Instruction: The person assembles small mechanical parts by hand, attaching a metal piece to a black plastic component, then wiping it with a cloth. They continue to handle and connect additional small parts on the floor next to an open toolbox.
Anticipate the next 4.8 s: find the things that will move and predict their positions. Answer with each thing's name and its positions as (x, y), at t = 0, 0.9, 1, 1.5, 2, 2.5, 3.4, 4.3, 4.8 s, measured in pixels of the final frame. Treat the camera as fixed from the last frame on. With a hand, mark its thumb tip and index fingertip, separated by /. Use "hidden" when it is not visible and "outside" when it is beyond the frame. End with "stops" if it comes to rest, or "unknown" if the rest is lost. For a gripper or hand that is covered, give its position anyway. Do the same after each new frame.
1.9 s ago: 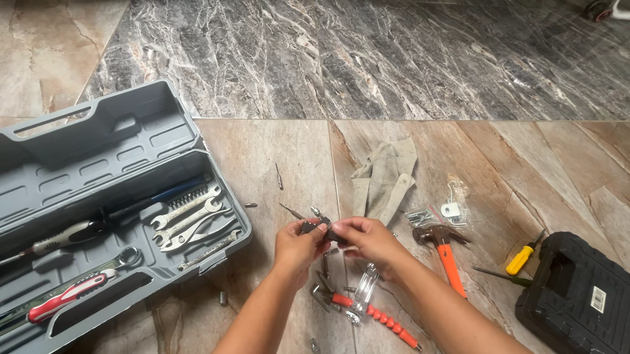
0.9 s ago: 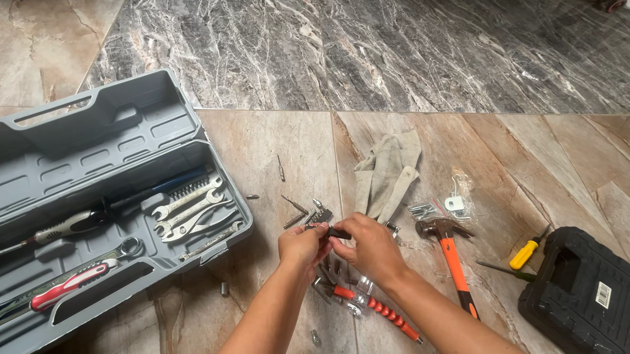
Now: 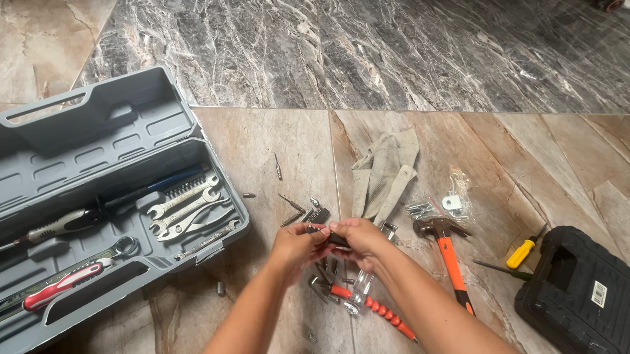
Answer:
black plastic bit holder strip: (338, 240) (333, 237) (335, 238) (330, 236) (339, 246) (345, 247) (338, 223) (336, 230) (343, 223)
left hand: (325, 230)/(326, 231) (316, 224)/(319, 232) (317, 225)/(320, 232) (317, 226)/(323, 234) (320, 232)/(326, 237) (329, 235)/(333, 241) (325, 208)/(329, 217) (327, 218)/(329, 220) (328, 211)/(324, 213)
right hand: (333, 224)/(332, 232) (327, 247)/(330, 232) (328, 247)/(331, 233) (326, 242)/(327, 230) (335, 230)/(332, 231) (345, 228)/(343, 231) (326, 224)/(328, 214) (334, 220)/(330, 218) (340, 211)/(336, 210)

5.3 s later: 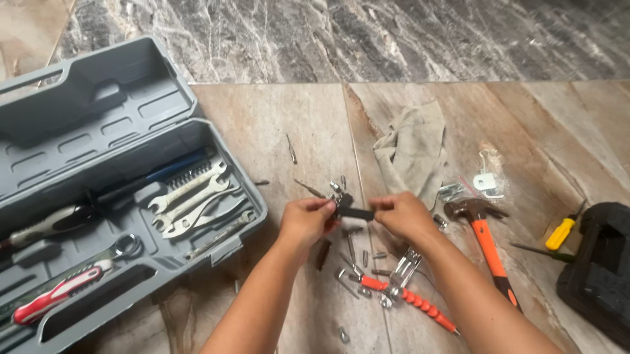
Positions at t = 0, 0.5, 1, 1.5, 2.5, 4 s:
black plastic bit holder strip: (355, 212) (360, 202) (354, 201) (352, 209) (362, 230) (365, 229)
left hand: (332, 204)/(335, 205) (337, 193)/(340, 196) (339, 190)/(340, 195) (334, 192)/(341, 199) (347, 215)/(348, 211) (350, 218)/(351, 216)
right hand: (374, 212)/(371, 203) (350, 211)/(353, 195) (349, 208)/(347, 198) (346, 211)/(344, 203) (357, 213)/(351, 214) (361, 212)/(354, 211)

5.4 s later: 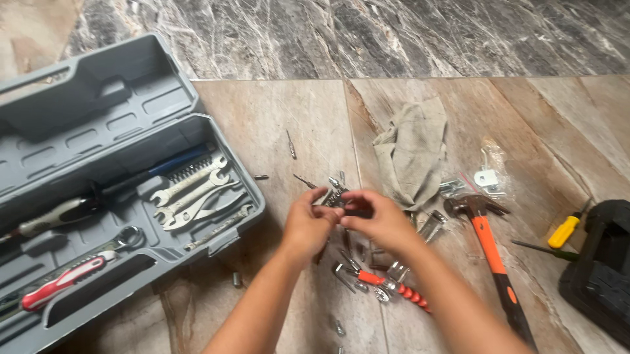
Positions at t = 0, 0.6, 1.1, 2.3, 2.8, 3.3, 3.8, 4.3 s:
black plastic bit holder strip: (356, 209) (359, 209) (374, 244) (337, 215) (345, 211) (355, 230) hidden hidden
left hand: (340, 210)/(326, 188) (341, 201)/(328, 163) (350, 233)/(336, 190) (325, 208)/(299, 196) (338, 208)/(317, 177) (345, 215)/(324, 164) (321, 196)/(326, 213) (328, 204)/(323, 222)
right hand: (343, 215)/(341, 201) (344, 187)/(342, 191) (369, 182)/(368, 187) (334, 224)/(333, 212) (344, 220)/(347, 196) (353, 203)/(348, 201) (334, 200)/(339, 203) (339, 212)/(340, 218)

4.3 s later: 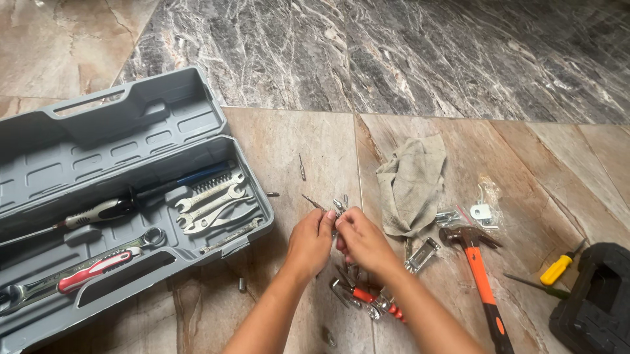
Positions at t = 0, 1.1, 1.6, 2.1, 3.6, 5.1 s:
black plastic bit holder strip: hidden (340, 215) (356, 207) (423, 151) hidden hidden
beige cloth: (411, 185) (411, 185) (409, 182) (454, 166) (417, 186) (381, 184)
left hand: (331, 213)/(326, 229) (332, 203)/(340, 219) (349, 203)/(361, 193) (419, 156)/(423, 140) (408, 159)/(412, 163) (361, 159)/(370, 177)
right hand: (340, 221)/(341, 227) (345, 262)/(355, 260) (421, 220)/(417, 212) (463, 129)/(454, 131) (417, 173)/(421, 147) (384, 172)/(385, 168)

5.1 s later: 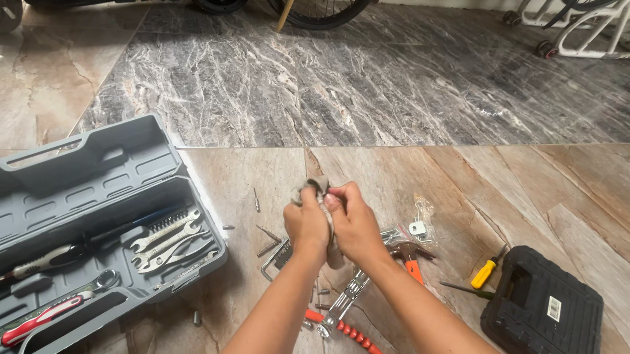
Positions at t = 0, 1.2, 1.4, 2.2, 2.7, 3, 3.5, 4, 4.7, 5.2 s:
black plastic bit holder strip: hidden (346, 187) (345, 197) (343, 232) (346, 202) (325, 210) (326, 218) (321, 211) (354, 198) (344, 216)
beige cloth: (323, 211) (383, 195) (366, 205) (374, 268) (351, 244) (362, 267) (360, 288) (369, 264) (366, 233) (365, 262)
left hand: (308, 189)/(320, 204) (354, 200)/(344, 193) (365, 212)/(364, 203) (342, 218)/(350, 217) (335, 219)/(345, 210) (319, 210)/(328, 206) (321, 219)/(327, 210) (312, 204)/(329, 204) (346, 201)/(356, 203) (339, 224)/(351, 221)
right hand: (329, 200)/(332, 196) (400, 182)/(372, 182) (375, 189)/(363, 187) (357, 208)/(349, 198) (347, 229)/(339, 207) (350, 213)/(346, 199) (338, 260)/(330, 243) (365, 211)/(356, 200) (364, 203)/(361, 193) (355, 237)/(349, 225)

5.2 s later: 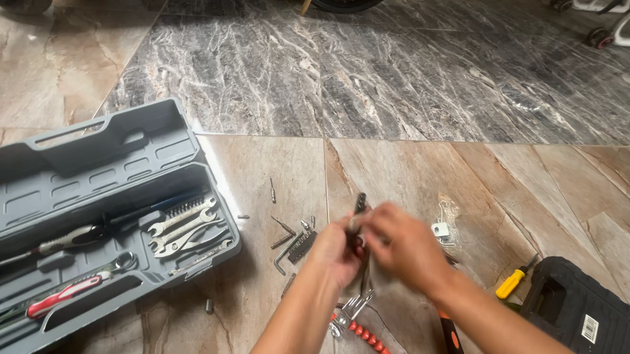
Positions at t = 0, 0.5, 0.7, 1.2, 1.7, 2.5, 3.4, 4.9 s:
black plastic bit holder strip: (358, 211) (278, 253) (279, 267) (290, 268) (272, 279) (280, 263) hidden hidden
beige cloth: (376, 261) (362, 247) (361, 245) (351, 242) (340, 250) (338, 257) (364, 235) (370, 231)
orange flexible screwdriver shaft: (358, 330) (358, 330) (358, 330) (358, 330) (358, 330) (338, 316) (343, 326) (343, 326)
left hand: (353, 219)/(365, 217) (273, 251)/(285, 245) (271, 268)/(282, 269) (281, 271)/(287, 277) (264, 278)/(278, 278) (274, 267)/(277, 271) (297, 245)/(296, 236) (326, 241)/(331, 241)
right hand: (367, 234)/(361, 221) (365, 230)/(358, 227) (326, 291)/(314, 277) (318, 266)/(327, 259) (325, 239)/(316, 233) (312, 239)/(313, 245) (344, 215)/(343, 211) (331, 248)/(331, 258)

